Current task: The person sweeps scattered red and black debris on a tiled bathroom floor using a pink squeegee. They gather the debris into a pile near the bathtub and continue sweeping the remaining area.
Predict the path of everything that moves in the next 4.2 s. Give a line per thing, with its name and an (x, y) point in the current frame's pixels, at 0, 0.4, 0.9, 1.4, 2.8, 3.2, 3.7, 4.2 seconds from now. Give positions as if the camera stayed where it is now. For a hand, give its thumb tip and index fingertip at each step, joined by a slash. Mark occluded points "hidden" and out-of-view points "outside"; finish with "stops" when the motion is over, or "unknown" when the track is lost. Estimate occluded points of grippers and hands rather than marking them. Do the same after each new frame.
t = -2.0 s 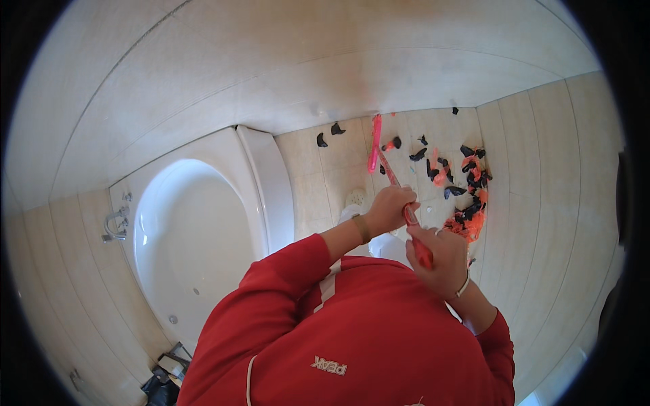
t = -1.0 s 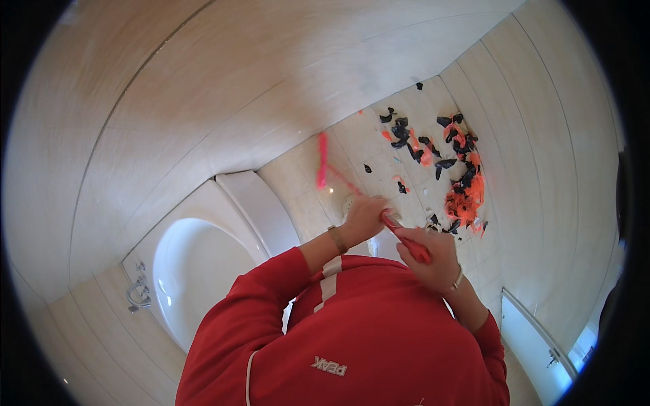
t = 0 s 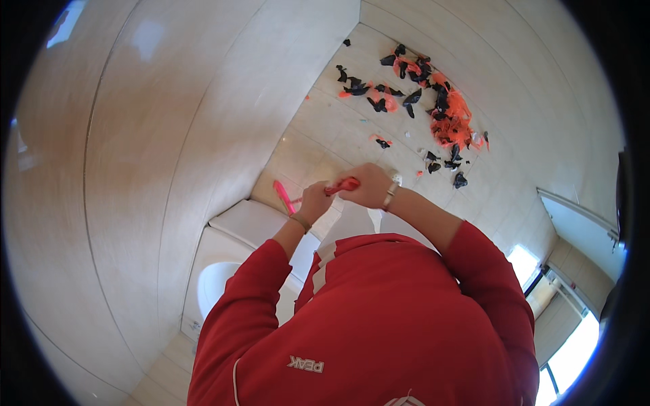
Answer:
pink squeegee broom with red handle: (295, 201) (340, 150) (321, 129) (391, 113) (503, 175) (481, 194) (488, 189) (467, 136)
left hand: (332, 193)/(331, 191) (363, 163)/(359, 166) (366, 141)/(361, 141) (406, 163)/(405, 153) (506, 235)/(509, 226) (477, 196)/(476, 194) (483, 208)/(484, 204) (472, 192)/(475, 189)
right hand: (343, 193)/(336, 186) (369, 194)/(365, 184) (382, 148)/(382, 137) (401, 178)/(405, 160) (456, 179)/(460, 179) (432, 184)/(435, 186) (439, 192)/(441, 192) (426, 150)/(429, 147)

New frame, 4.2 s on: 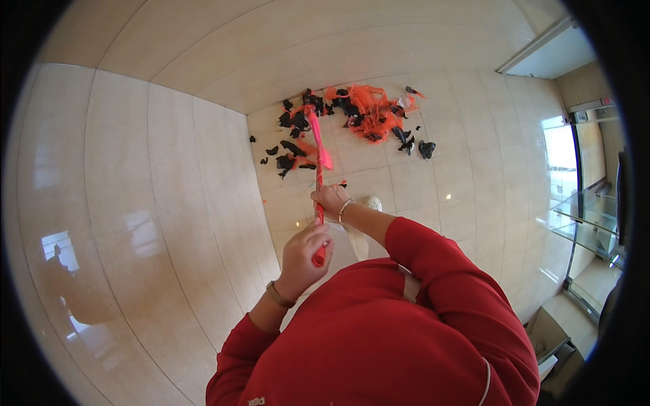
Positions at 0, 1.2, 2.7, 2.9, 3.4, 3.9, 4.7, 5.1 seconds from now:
pink squeegee broom with red handle: (319, 178) (316, 220) (215, 248) (216, 246) (207, 237) (201, 161) (195, 143) (206, 141)
left hand: (328, 242)/(327, 239) (262, 257)/(267, 251) (215, 279)/(212, 281) (210, 265)/(208, 270) (197, 251)/(196, 258) (195, 200)/(182, 207) (176, 171)/(167, 180) (182, 158)/(177, 165)
right hand: (317, 207)/(318, 202) (294, 242)/(300, 239) (244, 274)/(246, 269) (242, 262)/(246, 259) (234, 256)/(236, 253) (223, 193)/(224, 188) (214, 178)/(215, 173) (221, 177)/(224, 175)

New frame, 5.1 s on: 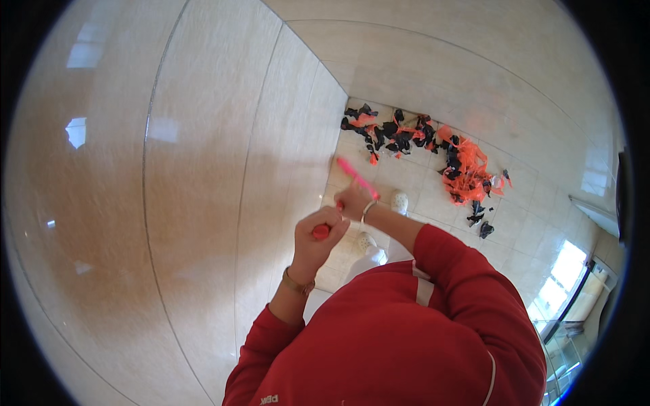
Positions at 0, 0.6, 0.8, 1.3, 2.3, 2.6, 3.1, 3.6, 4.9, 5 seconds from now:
pink squeegee broom with red handle: (354, 179) (346, 192) (346, 172) (358, 180) (433, 259) (407, 239) (413, 255) (423, 265) (428, 321) (424, 305)
left hand: (344, 223)/(336, 233) (337, 237)/(328, 246) (337, 202)/(329, 213) (333, 231)/(321, 239) (382, 300)/(374, 298) (362, 272)/(354, 272) (355, 304)/(345, 304) (375, 341)/(371, 341) (393, 338)/(390, 338) (386, 327)/(380, 327)
right hand: (338, 209)/(341, 208) (330, 223)/(332, 222) (332, 198)/(334, 197) (333, 208)/(335, 207) (403, 257)/(407, 257) (374, 229)/(377, 231) (373, 242)/(376, 243) (381, 254)/(387, 250) (406, 291)/(404, 292) (397, 273)/(397, 273)

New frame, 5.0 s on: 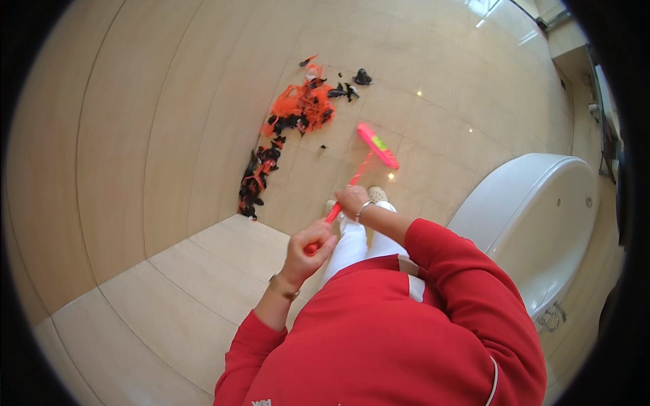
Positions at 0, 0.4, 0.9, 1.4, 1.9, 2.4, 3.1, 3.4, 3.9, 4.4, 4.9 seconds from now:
pink squeegee broom with red handle: (359, 175) (237, 202) (334, 86) (310, 44) (297, 29) (260, 60) (223, 135) (237, 150) (206, 183) (221, 188) (208, 179)
pile of red and black scraps: (287, 122) (287, 122) (287, 122) (275, 38) (253, 41) (216, 67) (194, 151) (211, 178) (201, 205) (222, 211) (222, 211)
left hand: (333, 240)/(325, 249) (281, 271)/(264, 275) (318, 144)/(306, 148) (304, 51)/(296, 55) (281, 45)/(276, 51) (237, 86)/(230, 93) (207, 174)/(196, 185) (225, 205)/(220, 214) (191, 238)/(189, 249) (210, 237)/(212, 245) (199, 231)/(201, 238)
right hand: (340, 202)/(341, 202) (263, 225)/(259, 220) (333, 125)/(335, 121) (306, 89)/(309, 86) (297, 68)/(298, 65) (269, 105)/(273, 104) (247, 175)/(250, 170) (257, 189)/(259, 185) (237, 211)/(238, 207) (248, 213)/(248, 210) (236, 198)/(238, 195)

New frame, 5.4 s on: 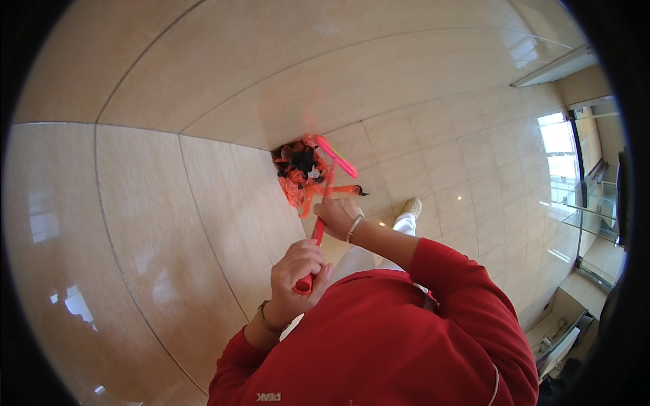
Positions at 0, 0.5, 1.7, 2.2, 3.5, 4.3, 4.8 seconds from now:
pink squeegee broom with red handle: (328, 188) (320, 181) (377, 176) (360, 195) (500, 147) (536, 139) (570, 147)
left hand: (326, 261)/(316, 273) (312, 241)/(302, 248) (344, 249)/(337, 256) (355, 271)/(346, 283) (500, 165)/(497, 170) (555, 166)/(553, 164) (580, 160)/(579, 153)
right hand: (321, 220)/(323, 217) (303, 209)/(306, 206) (346, 203)/(350, 202) (335, 221)/(336, 220) (463, 152)/(463, 152) (498, 144)/(497, 142) (541, 143)/(542, 144)

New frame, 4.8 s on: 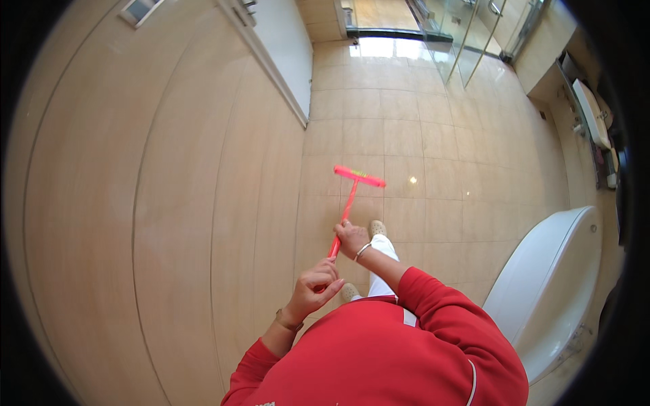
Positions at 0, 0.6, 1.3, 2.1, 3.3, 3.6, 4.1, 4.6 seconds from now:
pink squeegee broom with red handle: (347, 208) (371, 147) (425, 122) (339, 66) (322, 39) (327, 57) (302, 82) (300, 124)
left hand: (342, 281)/(330, 290) (366, 173)/(353, 172) (398, 113)/(386, 122) (332, 63)/(325, 67) (326, 23)/(322, 22) (330, 55)/(325, 55) (306, 80)/(301, 81) (308, 105)/(301, 108)
right hand: (338, 236)/(340, 233) (349, 181)/(353, 182) (403, 153)/(407, 149) (337, 99)/(337, 97) (325, 71)/(327, 72) (333, 91)/(332, 89) (313, 122)/(313, 121) (311, 166)/(309, 166)

